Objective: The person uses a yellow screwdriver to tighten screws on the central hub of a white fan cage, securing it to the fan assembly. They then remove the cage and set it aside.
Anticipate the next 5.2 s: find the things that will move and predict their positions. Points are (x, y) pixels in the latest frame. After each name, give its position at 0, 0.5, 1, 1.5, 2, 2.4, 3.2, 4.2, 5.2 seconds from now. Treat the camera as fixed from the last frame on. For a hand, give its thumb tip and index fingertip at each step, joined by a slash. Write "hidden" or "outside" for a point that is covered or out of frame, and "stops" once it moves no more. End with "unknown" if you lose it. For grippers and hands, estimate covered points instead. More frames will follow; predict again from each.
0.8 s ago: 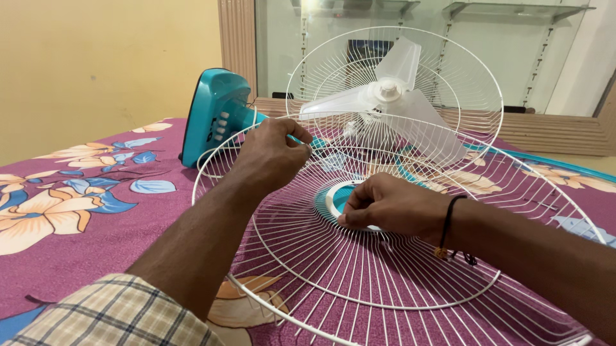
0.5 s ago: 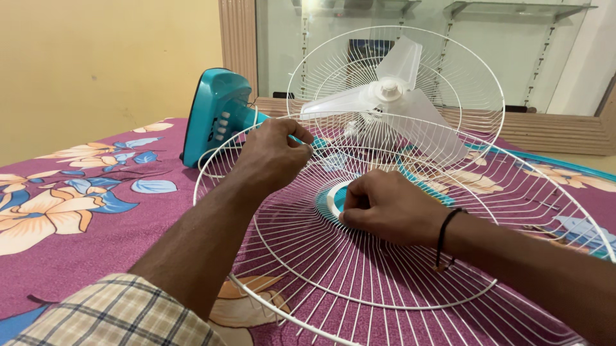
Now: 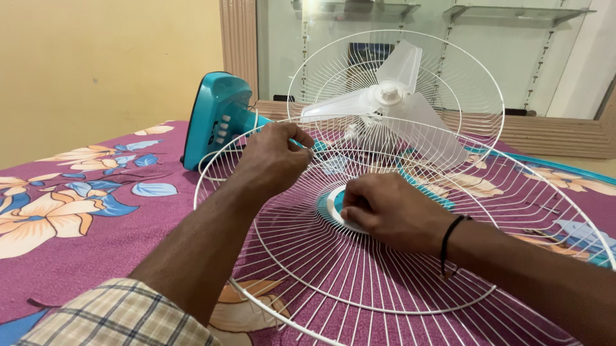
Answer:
white wire front fan cage: (380, 219) (379, 218) (372, 209) (370, 213) (370, 213) (355, 211) (351, 206) (372, 213) (370, 208)
small metal screw: (342, 220) (356, 192) (383, 159) (430, 162) (503, 132) hidden hidden hidden hidden
left hand: (307, 160)/(307, 148) (309, 157)/(311, 147) (311, 158)/(314, 148) (335, 143)/(341, 141) (456, 200)/(449, 177) (451, 242)/(436, 207) (452, 239)/(435, 209) (271, 145)/(258, 138) (215, 140)/(235, 159)
right hand: (344, 215)/(351, 218) (355, 194)/(356, 195) (390, 155)/(388, 156) (435, 164)/(431, 160) (518, 133)/(505, 130) (604, 194)/(599, 200) (587, 233)/(580, 227) (421, 218)/(421, 203) (440, 221)/(440, 205)

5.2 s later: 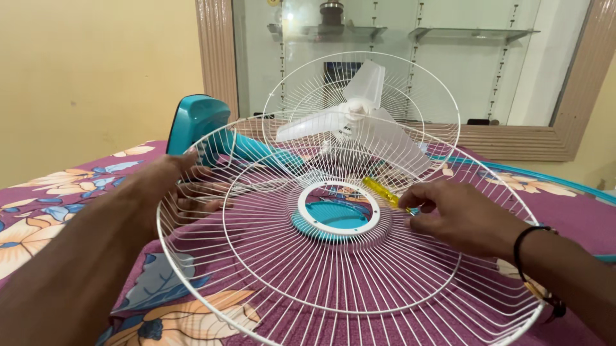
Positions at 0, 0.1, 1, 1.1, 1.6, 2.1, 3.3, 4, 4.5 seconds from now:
white wire front fan cage: (341, 216) (343, 215) (345, 205) (342, 212) (321, 190) (323, 188) (299, 154) (299, 140) (315, 142)
yellow screwdriver: (389, 196) (390, 193) (424, 277) (424, 277) (421, 280) (388, 250) (495, 199) (410, 244) (410, 244)
left hand: (191, 156)/(211, 174) (191, 153)/(210, 171) (187, 148)/(208, 167) (192, 149)/(211, 170) (171, 143)/(192, 158) (169, 142)/(187, 155) (134, 126)/(155, 143) (138, 135)/(159, 147) (156, 135)/(182, 145)
right hand: (406, 225)/(406, 211) (407, 216)/(406, 201) (433, 182)/(438, 196) (411, 217)/(417, 223) (412, 265)/(390, 250) (388, 252)/(384, 254) (472, 186)/(468, 194) (421, 216)/(411, 205) (443, 153)/(422, 175)

